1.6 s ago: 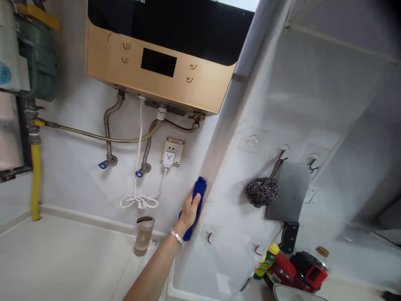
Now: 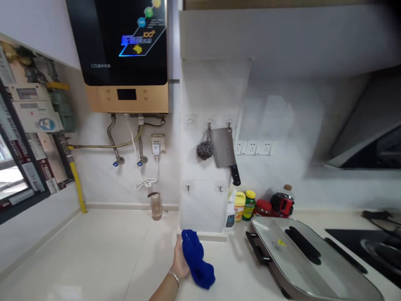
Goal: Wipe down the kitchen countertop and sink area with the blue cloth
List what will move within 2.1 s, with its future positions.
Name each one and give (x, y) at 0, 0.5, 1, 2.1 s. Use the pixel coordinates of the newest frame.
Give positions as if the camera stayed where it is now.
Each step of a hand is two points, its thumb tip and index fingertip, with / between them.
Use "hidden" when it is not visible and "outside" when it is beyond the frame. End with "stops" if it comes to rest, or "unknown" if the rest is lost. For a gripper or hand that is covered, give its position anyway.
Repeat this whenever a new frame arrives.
blue cloth: (197, 260) (205, 290) outside outside
left hand: (184, 234)/(195, 240) (198, 261)/(203, 268) outside (163, 285)/(166, 271)

